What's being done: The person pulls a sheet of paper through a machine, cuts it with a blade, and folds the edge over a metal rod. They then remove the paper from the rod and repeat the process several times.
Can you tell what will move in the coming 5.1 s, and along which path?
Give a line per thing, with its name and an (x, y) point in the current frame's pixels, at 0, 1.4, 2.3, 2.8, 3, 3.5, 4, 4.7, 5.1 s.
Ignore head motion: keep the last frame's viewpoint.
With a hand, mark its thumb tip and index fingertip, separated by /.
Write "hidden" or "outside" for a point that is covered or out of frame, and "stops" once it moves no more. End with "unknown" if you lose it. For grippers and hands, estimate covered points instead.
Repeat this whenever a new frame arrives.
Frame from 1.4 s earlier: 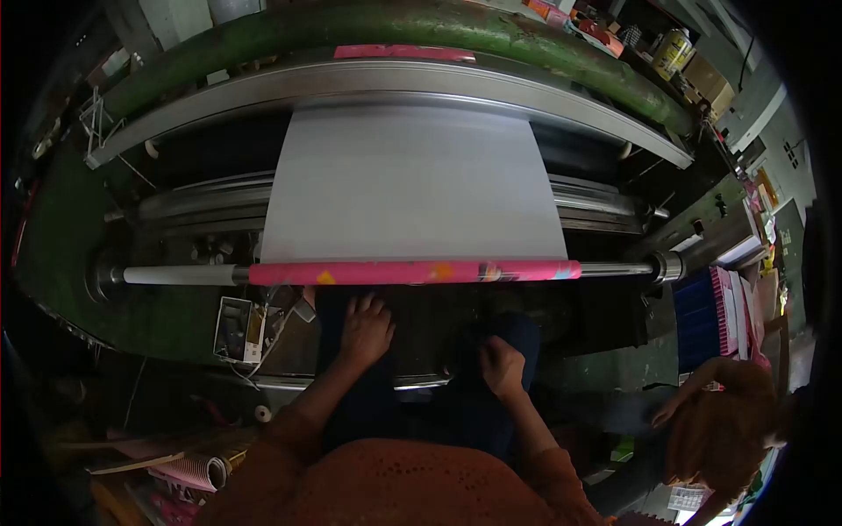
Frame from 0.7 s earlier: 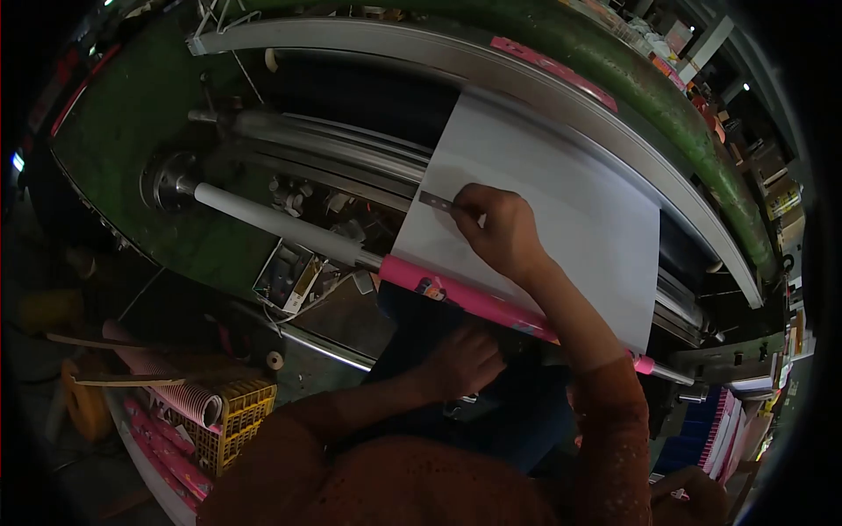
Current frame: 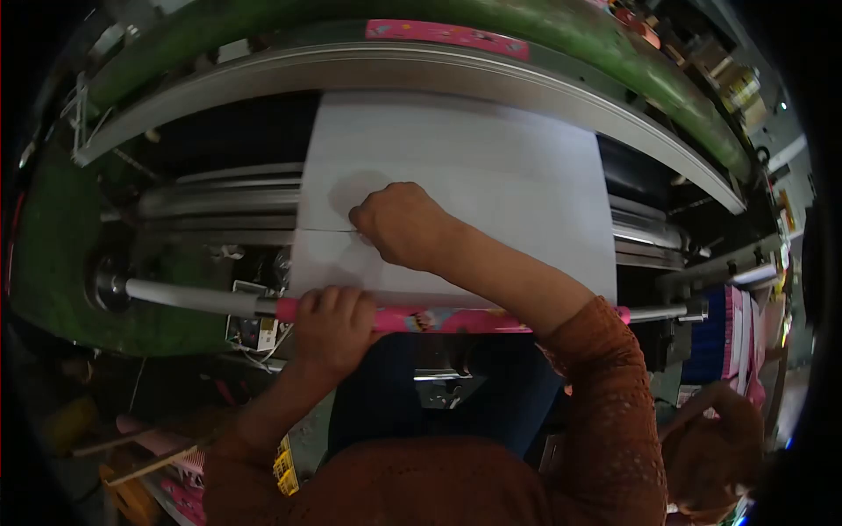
flat metal cutting blade: (355, 229) (711, 325) (648, 42) hidden hidden hidden hidden hidden hidden
wrapping paper sheet with white back: (460, 178) (460, 178) (461, 188) (458, 216) (459, 226) (455, 188) (459, 193) (462, 204) (470, 200)
pink wrapping paper roll: (450, 320) (735, 388) hidden hidden hidden hidden hidden hidden hidden
left hand: (383, 329)/(366, 306) (634, 352)/(651, 342) (349, 288)/(348, 269) (332, 339)/(333, 323) (322, 351)/(324, 333) (449, 341)/(442, 315) (458, 326)/(441, 300) (452, 292)/(442, 278) (470, 268)/(472, 214)
right hand: (378, 233)/(379, 228) (689, 326)/(691, 325) (640, 49)/(627, 58) (594, 336)/(582, 329) (609, 373)/(622, 354) (588, 278)/(592, 274) (509, 311)/(525, 306) (518, 271)/(528, 251) (514, 322)/(535, 282)

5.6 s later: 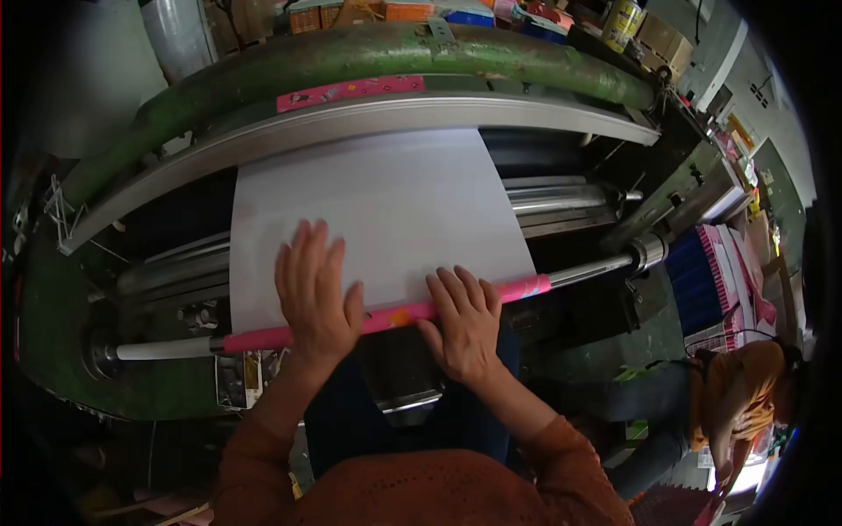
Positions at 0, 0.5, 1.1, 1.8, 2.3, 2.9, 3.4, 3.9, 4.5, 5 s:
flat metal cutting blade: (441, 32) (440, 30) (387, 379) (456, 363) (379, 358) (240, 277) (401, 247) (551, 259) (619, 243) (439, 30)
pink wrapping paper roll: (392, 317) (386, 309) (386, 309) (386, 309) (386, 309) (277, 336) (365, 305) (589, 276) (630, 519) (630, 519)
left hand: (370, 280)/(347, 241) (365, 377)/(354, 364) (385, 374)/(384, 370) (371, 363)/(361, 355) (372, 361)/(364, 356) (302, 346)/(278, 328) (299, 346)/(281, 324) (437, 319)/(437, 301) (591, 322)/(600, 300) (332, 320)/(333, 311)
right hand: (422, 319)/(435, 279) (445, 43)/(460, 61) (399, 386)/(400, 377) (466, 368)/(466, 365) (394, 368)/(390, 360) (246, 276)/(246, 273) (412, 248)/(414, 243) (569, 272)/(574, 268) (626, 257)/(625, 257) (430, 43)/(428, 59)

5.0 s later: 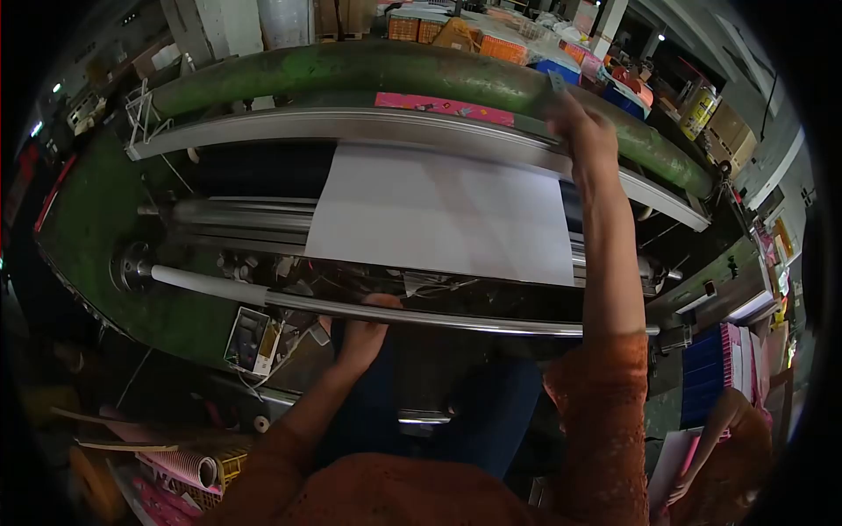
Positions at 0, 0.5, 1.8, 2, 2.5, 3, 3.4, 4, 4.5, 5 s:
flat metal cutting blade: (556, 85) (554, 83) (554, 83) (554, 83) (554, 83) (554, 83) (554, 83) (554, 83) (537, 127) (499, 382)
wrapping paper sheet with white back: (447, 213) (443, 231) (439, 227) (440, 228) (441, 241) (438, 245) (444, 239) (443, 222) stops
left hand: (393, 309)/(395, 302) (341, 295)/(337, 285) (424, 328)/(419, 302) (431, 326)/(415, 302) (433, 302)/(412, 301) (457, 337)/(446, 294) (444, 333)/(451, 296) (516, 488)/(527, 512) outside (465, 388)/(451, 398)
right hand: (556, 98)/(549, 110) (554, 315)/(550, 310) (524, 303)/(530, 291) (468, 320)/(485, 311) (473, 310)/(488, 307) (497, 229)/(509, 200) (492, 278)/(510, 244) (552, 171)/(558, 170) (530, 145)/(527, 155) (498, 386)/(502, 382)

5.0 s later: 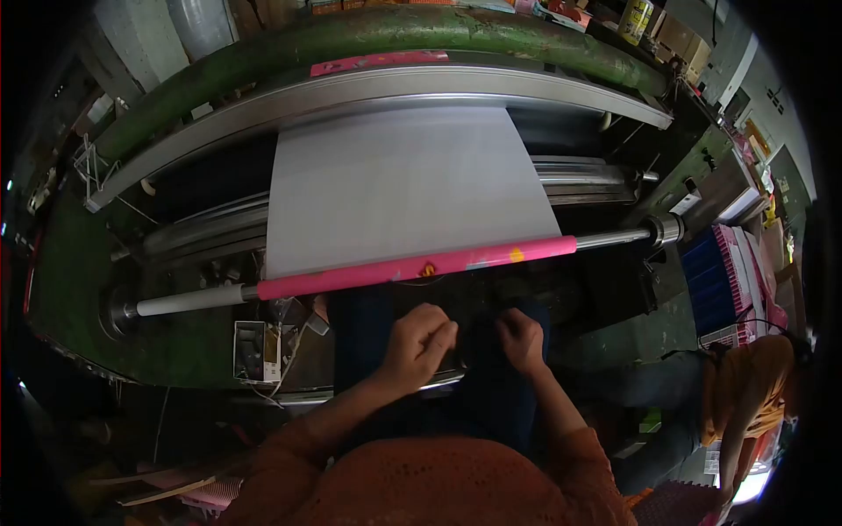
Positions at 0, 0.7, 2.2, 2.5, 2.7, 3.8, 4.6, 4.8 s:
flat metal cutting blade: (497, 321) hidden (418, 207) (605, 176) (587, 227) (496, 21) (472, 15) (472, 15)
pink wrapping paper roll: (421, 267) (421, 267) (418, 264) (461, 263) (544, 242) (708, 415) stops
left hand: (455, 330)/(444, 344) (409, 337)/(402, 333) (332, 297)/(320, 271) (335, 294)/(333, 270) (437, 280)/(435, 260) (427, 288)/(424, 280) (298, 305)/(296, 294) (293, 313)/(288, 302)
right hand: (497, 325)/(499, 320) (499, 327)/(500, 323) (430, 210)/(439, 209) (621, 187)/(623, 180) (598, 239)/(601, 234) (508, 32)/(506, 39) (549, 268)/(547, 278) (550, 280)/(574, 256)

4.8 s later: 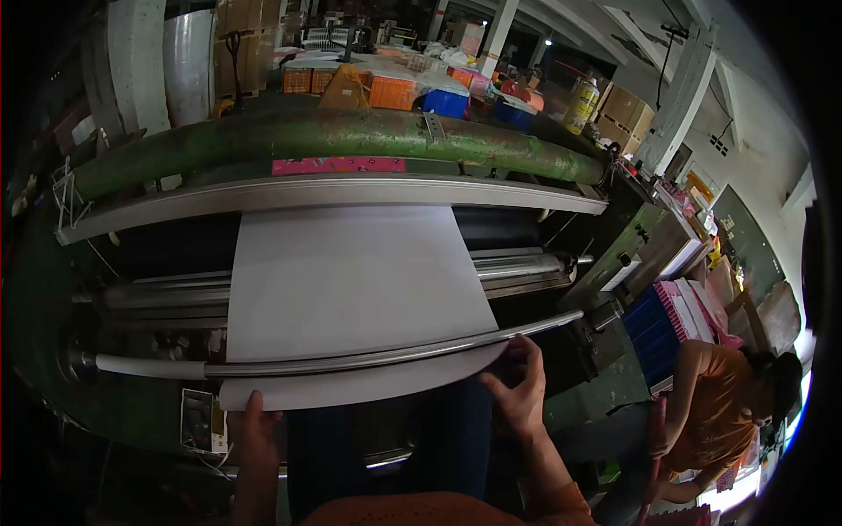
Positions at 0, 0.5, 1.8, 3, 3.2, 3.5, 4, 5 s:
flat metal cutting blade: (434, 126) (434, 126) (434, 126) (434, 126) (434, 126) (377, 173) (408, 409) (333, 374)
wrapping paper sheet with white back: (358, 289) (349, 274) (356, 289) (353, 270) stops
left hand: (254, 394)/(247, 383) (336, 390)/(328, 368) (338, 340)/(325, 326) (358, 429)/(352, 414) (352, 426)/(343, 418) (357, 428)/(350, 421) (391, 409)/(389, 400) (358, 418)/(351, 415)
right hand: (488, 369)/(509, 346) (455, 302)/(455, 297) (396, 314)/(398, 290) (434, 241)/(442, 228) (464, 142)/(476, 159) (385, 190)/(384, 188) (417, 408)/(416, 405) (354, 387)/(353, 383)

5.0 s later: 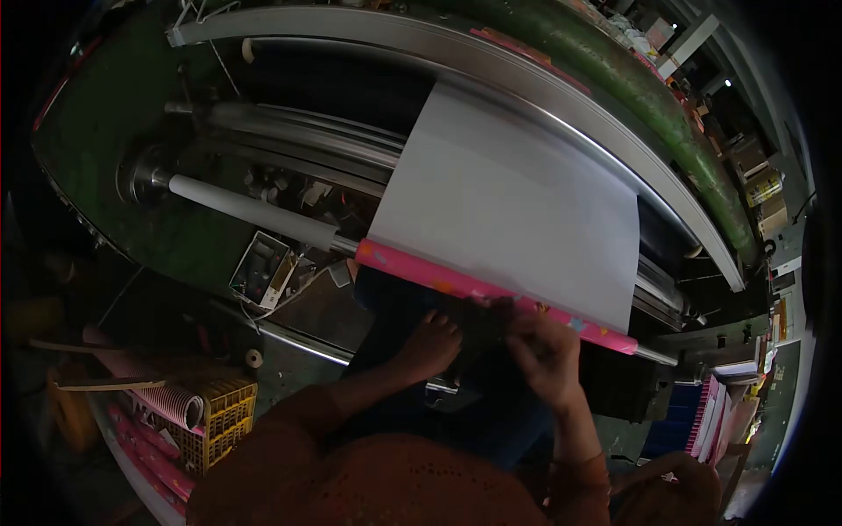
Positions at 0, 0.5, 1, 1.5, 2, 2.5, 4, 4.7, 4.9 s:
flat metal cutting blade: (497, 313) (395, 183) (491, 218) (675, 335) (690, 370) (698, 128) (693, 127) hidden hidden
wrapping paper sheet with white back: (520, 204) (520, 204) (520, 204) (520, 204) (520, 204) (520, 204) (530, 226) (524, 209) (524, 213)
pink wrapping paper roll: (493, 296) (476, 290) (527, 308) (623, 342) (707, 374) (689, 478) (689, 478) hidden hidden
left hand: (454, 350)/(449, 344) (450, 302)/(447, 262) (420, 296)/(427, 267) (523, 320)/(541, 307) (659, 370)/(670, 358) (479, 305)/(474, 296) (395, 301)/(398, 296) (530, 320)/(508, 288) (531, 312)/(505, 284)
right hand: (510, 337)/(513, 333) (415, 190)/(416, 187) (499, 231)/(501, 228) (669, 349)/(676, 346) (680, 378)/(679, 377) (692, 133)/(680, 139) (623, 365)/(631, 360) (548, 316)/(565, 310) (548, 311)/(565, 311)

